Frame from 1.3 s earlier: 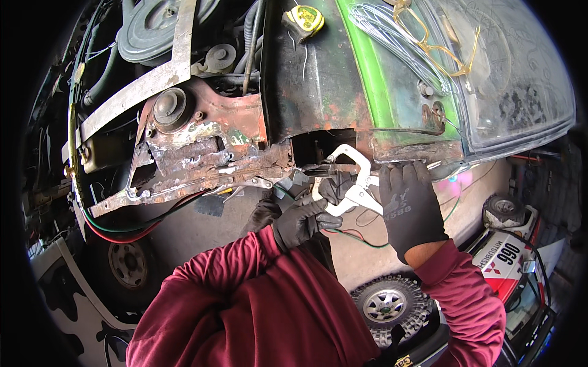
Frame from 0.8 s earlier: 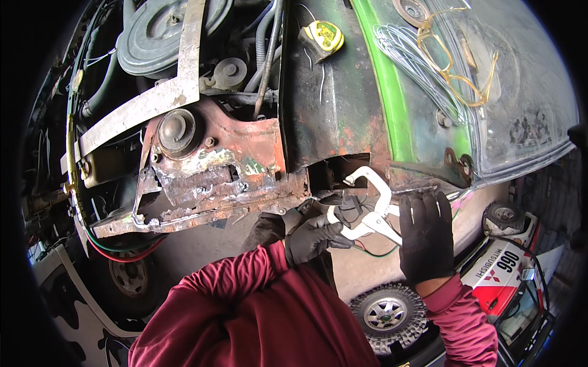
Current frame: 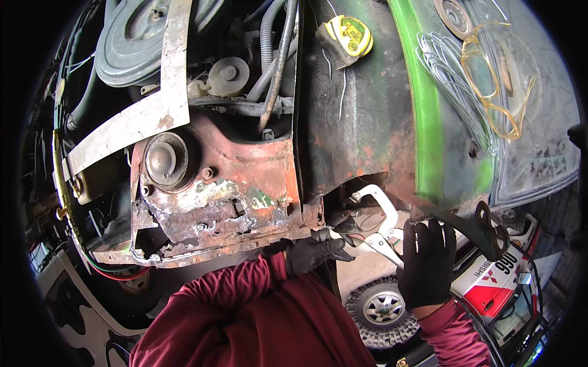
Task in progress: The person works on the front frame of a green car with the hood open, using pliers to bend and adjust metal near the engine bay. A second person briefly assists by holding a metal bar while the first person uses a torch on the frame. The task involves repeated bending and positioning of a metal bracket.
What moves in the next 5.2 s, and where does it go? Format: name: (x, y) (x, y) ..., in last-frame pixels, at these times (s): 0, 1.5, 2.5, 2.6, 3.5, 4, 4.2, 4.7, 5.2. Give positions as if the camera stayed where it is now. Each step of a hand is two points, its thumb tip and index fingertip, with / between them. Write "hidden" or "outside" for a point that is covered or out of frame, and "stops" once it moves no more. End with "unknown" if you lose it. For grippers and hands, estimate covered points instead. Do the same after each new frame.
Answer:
silver C-clamp locking pliers: (379, 239) (376, 240) (369, 245) (372, 237) (403, 263) (390, 241) (392, 229) (377, 209) (381, 215)
left hand: (341, 242)/(351, 244) (337, 247)/(350, 247) (323, 250)/(337, 249) (326, 244)/(338, 243) (377, 277)/(388, 262) (363, 244)/(375, 246) (362, 238)/(376, 239) (352, 225)/(365, 220) (358, 227)/(372, 223)
right hand: (409, 257)/(412, 227) (407, 249)/(405, 226) (395, 249)/(399, 224) (398, 244)/(402, 219) (406, 295)/(400, 280) (388, 289)/(419, 240) (379, 279)/(421, 238) (388, 244)/(418, 208) (402, 234)/(420, 213)

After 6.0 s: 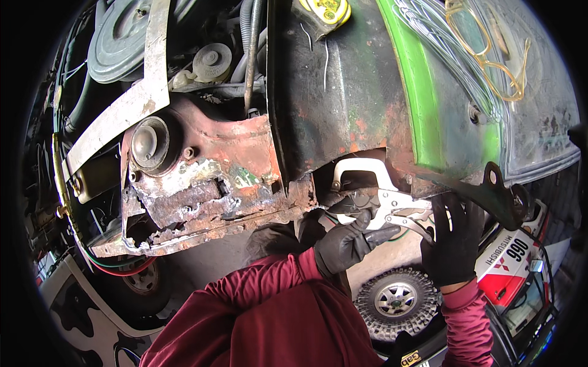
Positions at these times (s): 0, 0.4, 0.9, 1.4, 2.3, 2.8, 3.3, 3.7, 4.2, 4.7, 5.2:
silver C-clamp locking pliers: (389, 203) (388, 202) (390, 202) (386, 191) (378, 178) (377, 181) (376, 174) (379, 176) (375, 175) (377, 176) (379, 180)
left hand: (364, 206)/(385, 207) (366, 215)/(381, 210) (364, 213)/(390, 216) (395, 260)/(396, 242) (422, 188)/(420, 165) (426, 189)/(424, 173) (428, 191)/(424, 171) (428, 189)/(428, 166) (428, 187)/(423, 169) (427, 188)/(424, 169) (435, 185)/(429, 167)
right hand: (433, 236)/(438, 199) (442, 239)/(454, 195) (448, 229)/(457, 188) (438, 220)/(455, 178) (441, 216)/(460, 167) (465, 158)/(454, 179) (461, 164)/(458, 163) (461, 181)/(467, 170) (468, 171)/(462, 178) (464, 177)/(462, 172) (432, 210)/(468, 170)

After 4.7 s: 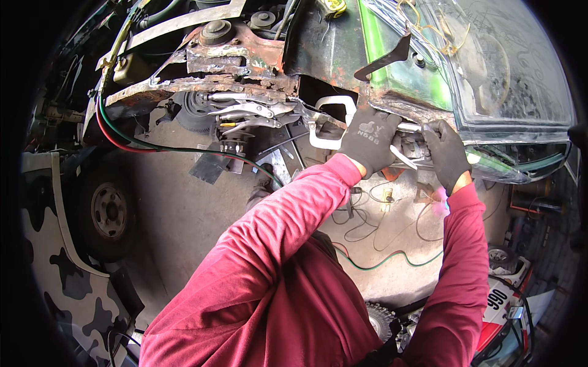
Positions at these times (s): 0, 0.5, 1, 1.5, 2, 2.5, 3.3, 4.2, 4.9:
left hand: (395, 144)/(393, 126) (402, 140)/(396, 124) (398, 142)/(387, 130) (394, 150)/(388, 132) (393, 147)/(383, 131) (395, 146)/(386, 132) (396, 150)/(395, 132) (355, 162)/(376, 131) (305, 123)/(323, 96)
right hand: (425, 128)/(426, 132) (398, 159)/(426, 115) (403, 160)/(423, 120) (404, 155)/(421, 121) (425, 135)/(424, 134) (418, 124)/(426, 134) (408, 130)/(416, 121) (412, 119)/(420, 109) (407, 104)/(415, 101)

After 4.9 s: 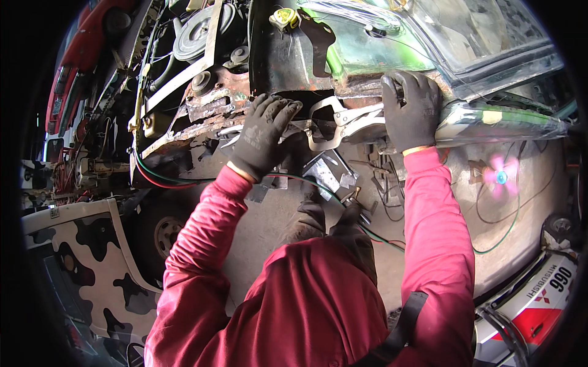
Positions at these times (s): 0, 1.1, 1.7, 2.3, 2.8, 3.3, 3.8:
left hand: (297, 134)/(301, 105) (302, 120)/(307, 104) (297, 126)/(305, 105) (270, 236)/(271, 228) (309, 208)/(309, 201) (352, 192)/(345, 184) (357, 185)/(352, 180)
right hand: (384, 82)/(392, 74) (316, 278)/(330, 273) (332, 298)/(339, 297) (352, 291)/(351, 292) (314, 284)/(308, 279) (328, 289)/(326, 284) (330, 287)/(328, 283)

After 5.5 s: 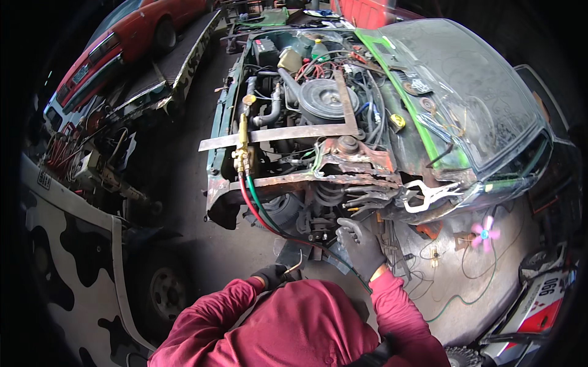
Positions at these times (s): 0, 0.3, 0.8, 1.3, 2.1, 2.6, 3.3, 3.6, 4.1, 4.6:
brass gas torch with hoses: (243, 139) (243, 139) (240, 132) (305, 196) (383, 228) (394, 209) (362, 237) (360, 238) (358, 260) (356, 242)
curved copper torch nozzle: (292, 268) (258, 269) (208, 260) (225, 132) (350, 112) (377, 112) (313, 163) (312, 152) (298, 177) (300, 166)
left hand: (289, 278)/(285, 276) (260, 280)/(258, 283) (222, 263)/(227, 263) (233, 138)/(256, 135) (361, 122)/(400, 156) (374, 128)/(404, 140) (320, 175)/(350, 182) (324, 179)/(348, 192) (324, 176)/(360, 207) (320, 172)/(343, 192)
right hand: (342, 233)/(340, 222) (263, 167)/(277, 149) (241, 140)/(240, 144) (321, 231)/(330, 212) (380, 249)/(378, 238) (386, 241)/(390, 229) (362, 263)/(365, 249) (359, 265)/(364, 249) (361, 267)/(360, 255) (361, 262)/(365, 250)

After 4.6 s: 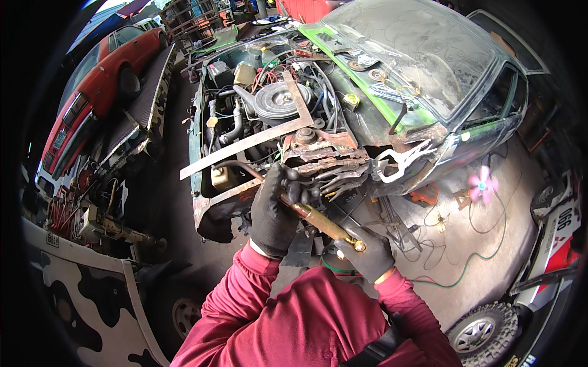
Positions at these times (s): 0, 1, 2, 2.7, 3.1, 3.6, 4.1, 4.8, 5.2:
brass gas torch with hoses: (323, 224) (326, 223) (323, 232) (322, 224) (324, 217) (332, 215) (317, 230) (305, 232) (304, 229)
curved copper torch nozzle: (246, 169) (257, 153) (252, 156) (259, 152) (263, 149) (275, 152) (258, 187) (254, 193) (252, 187)
left hand: (265, 169)/(292, 180) (280, 154)/(307, 173) (281, 161)/(313, 176) (286, 160)/(315, 172) (286, 159)/(313, 172) (271, 154)/(283, 146) (246, 167)/(256, 162) (243, 179)/(241, 171) (228, 181)/(241, 176)
right hand: (339, 244)/(342, 232) (343, 236)/(341, 231) (343, 244)/(337, 243) (340, 240)/(337, 241) (342, 240)/(341, 237) (352, 243)/(354, 232) (339, 253)/(346, 233) (331, 254)/(338, 241) (330, 253)/(335, 242)

